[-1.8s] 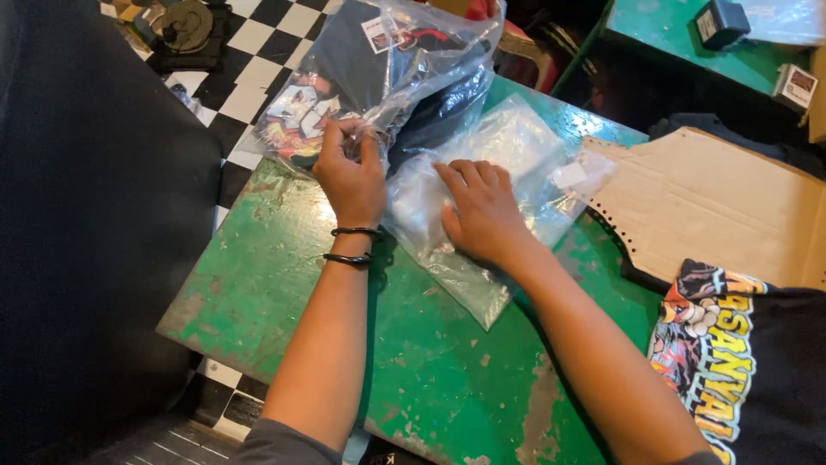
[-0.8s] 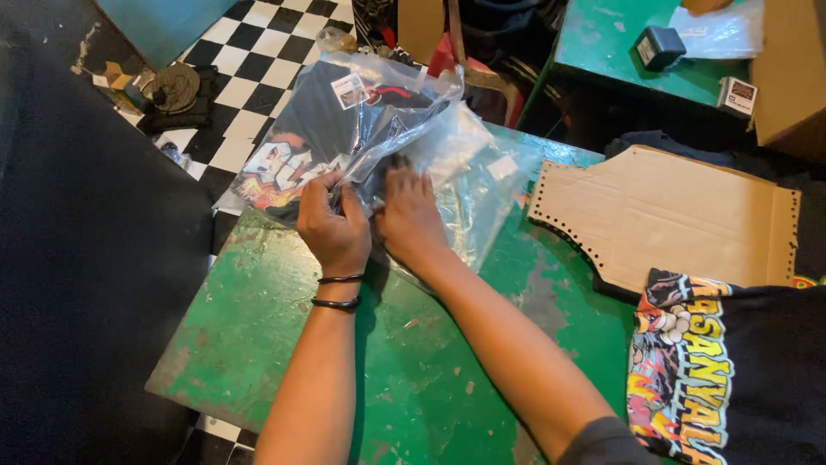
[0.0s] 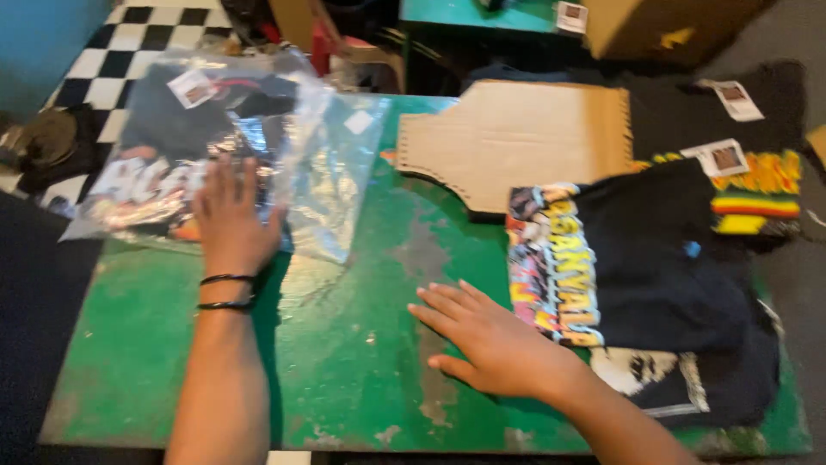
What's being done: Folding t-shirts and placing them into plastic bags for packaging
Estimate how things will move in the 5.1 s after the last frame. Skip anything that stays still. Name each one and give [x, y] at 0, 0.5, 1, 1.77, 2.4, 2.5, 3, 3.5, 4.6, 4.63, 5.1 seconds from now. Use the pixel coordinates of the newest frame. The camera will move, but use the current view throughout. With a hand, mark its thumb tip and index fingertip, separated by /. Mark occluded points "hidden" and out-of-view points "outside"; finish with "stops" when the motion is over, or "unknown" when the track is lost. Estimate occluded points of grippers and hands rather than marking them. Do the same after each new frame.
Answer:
black t-shirt with colorful RASANYALA print: [626, 258] [626, 258] [610, 261] [471, 310] [453, 324] [449, 330] [407, 331] [267, 163] [250, 162] stops
cardboard folding template: [519, 139] [519, 139] [519, 139] [519, 139] [519, 139] [519, 139] [519, 139] [519, 139] [584, 129] [599, 128] [682, 168]
left hand: [282, 205]/[251, 160] [540, 259]/[529, 217] [549, 229]/[519, 190] [418, 215]/[408, 188] [385, 275]/[380, 252] [385, 284]/[391, 267] [286, 307]/[279, 284] [288, 232]/[254, 194] [496, 182]/[493, 169] [510, 182]/[508, 166] [592, 290]/[596, 262]
right hand: [431, 362]/[411, 308] [555, 313]/[576, 262] [540, 345]/[564, 279] [448, 456]/[444, 412] [459, 297]/[453, 239] [455, 282]/[449, 211] [438, 250]/[422, 224] [380, 298]/[361, 246] [585, 263]/[595, 239] [586, 262]/[594, 240] [716, 334]/[749, 306]

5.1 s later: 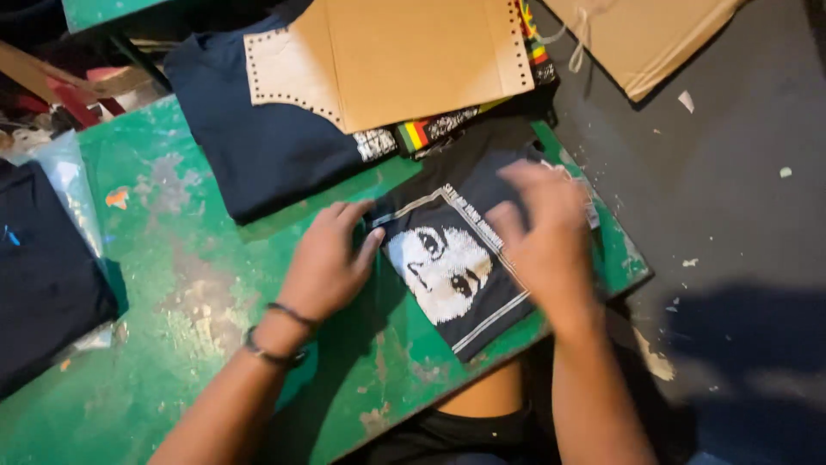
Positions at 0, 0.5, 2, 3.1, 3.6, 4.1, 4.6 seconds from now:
dark t-shirt with white face print: [471, 245] [481, 276] [367, 369] [328, 367] [301, 369] [230, 227] [228, 231]
left hand: [381, 230]/[375, 199] [389, 278]/[399, 269] outside outside [179, 402]/[164, 405] [229, 327]/[203, 308] [192, 324]/[187, 325]
right hand: [489, 217]/[498, 176] [508, 229]/[513, 162] [501, 258]/[538, 278] [511, 320]/[491, 294] [405, 275]/[404, 267] [379, 203]/[365, 160] [375, 177]/[365, 169]

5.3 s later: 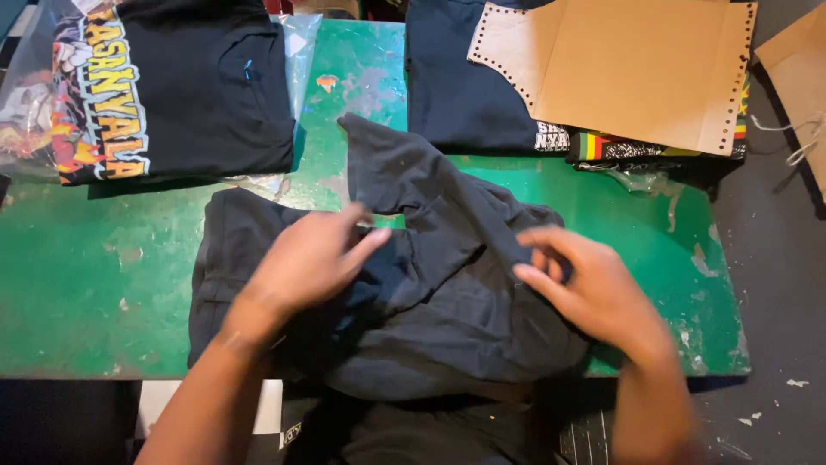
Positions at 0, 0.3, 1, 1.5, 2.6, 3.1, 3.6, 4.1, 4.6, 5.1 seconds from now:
dark t-shirt with white face print: [413, 284] [417, 289] [430, 273] [430, 278] [452, 199] [451, 160] [451, 189] [443, 227] [441, 216] [411, 189]
left hand: [381, 233]/[363, 229] [384, 169]/[364, 143] [403, 166]/[405, 151] [416, 177]/[411, 170] [472, 102]/[476, 23] [458, 237]/[451, 202] [396, 257]/[392, 218] [366, 353]/[362, 354] [320, 219]/[300, 217] [204, 111]/[199, 110]
right hand: [523, 273]/[521, 246] [481, 189]/[481, 157] [471, 183]/[473, 175] [472, 198]/[486, 193] [502, 101]/[547, 38] [524, 204]/[529, 161] [611, 318]/[613, 300] [659, 401]/[635, 372] [468, 272]/[465, 209] [457, 244]/[442, 196]

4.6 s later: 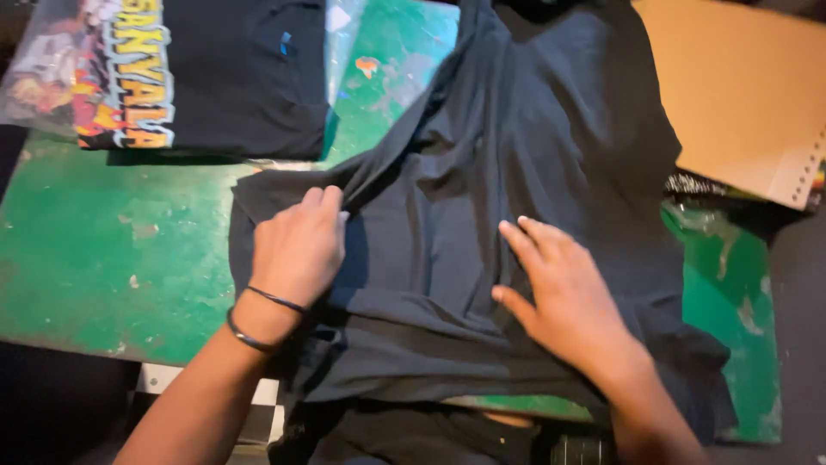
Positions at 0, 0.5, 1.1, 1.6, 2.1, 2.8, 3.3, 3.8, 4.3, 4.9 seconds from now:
dark t-shirt with white face print: [478, 232] [449, 200] [399, 177] [405, 140] [416, 133] [436, 118] [428, 121] [424, 133] [423, 135] [431, 124]
left hand: [347, 219]/[326, 214] [237, 90]/[231, 89] [320, 47]/[317, 20] [301, 31]/[298, 22] [306, 32]/[295, 17] outside outside outside outside outside
right hand: [497, 296]/[504, 229] [491, 266]/[481, 211] [457, 71]/[460, 27] [509, 2]/outside outside outside outside [525, 10]/[532, 5] outside outside

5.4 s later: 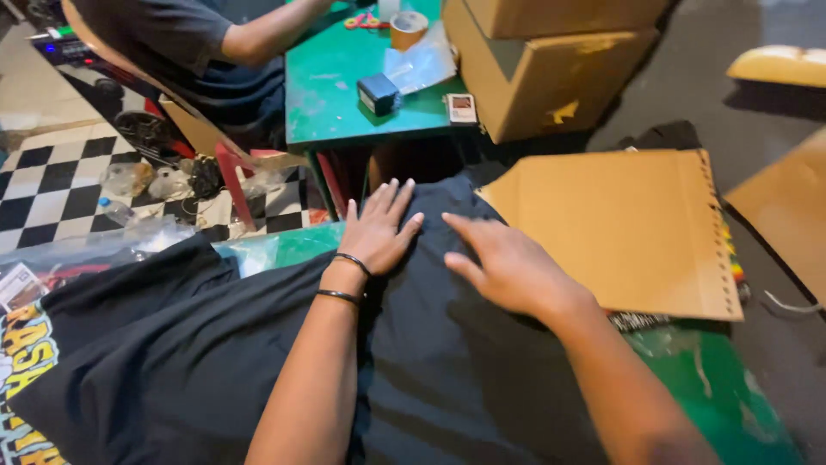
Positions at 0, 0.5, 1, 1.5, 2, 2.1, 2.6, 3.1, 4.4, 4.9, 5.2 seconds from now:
dark t-shirt with white face print: [368, 362] [373, 413] outside outside outside outside outside outside outside outside outside
left hand: [420, 217]/[411, 185] [424, 231]/[404, 199] outside outside outside outside outside outside outside outside outside
right hand: [455, 259]/[446, 221] [482, 369]/[480, 309] outside outside outside outside outside outside outside outside outside

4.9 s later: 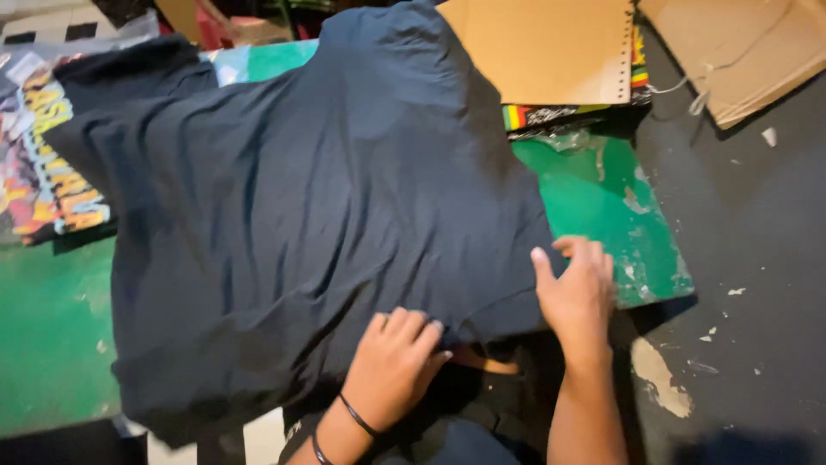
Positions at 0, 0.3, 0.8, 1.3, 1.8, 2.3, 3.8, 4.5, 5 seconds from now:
dark t-shirt with white face print: [323, 226] [329, 218] [331, 220] [321, 225] [313, 227] [314, 228] [316, 238] [330, 224] [263, 232]
left hand: [446, 355]/[432, 335] [433, 369]/[434, 366] [347, 377]/[353, 356] [249, 308]/[216, 268] [273, 314]/[240, 266] [329, 371]/[293, 305] [211, 238]/[185, 225] [124, 234]/[109, 256] [116, 348]/[85, 370]
right hand: [541, 254]/[563, 245] [558, 279]/[569, 286] [545, 281]/[556, 278] [485, 270]/[501, 220] [470, 279]/[482, 228] [474, 326]/[490, 272] [407, 264]/[404, 218] [326, 184]/[319, 161] [93, 158]/[88, 133]

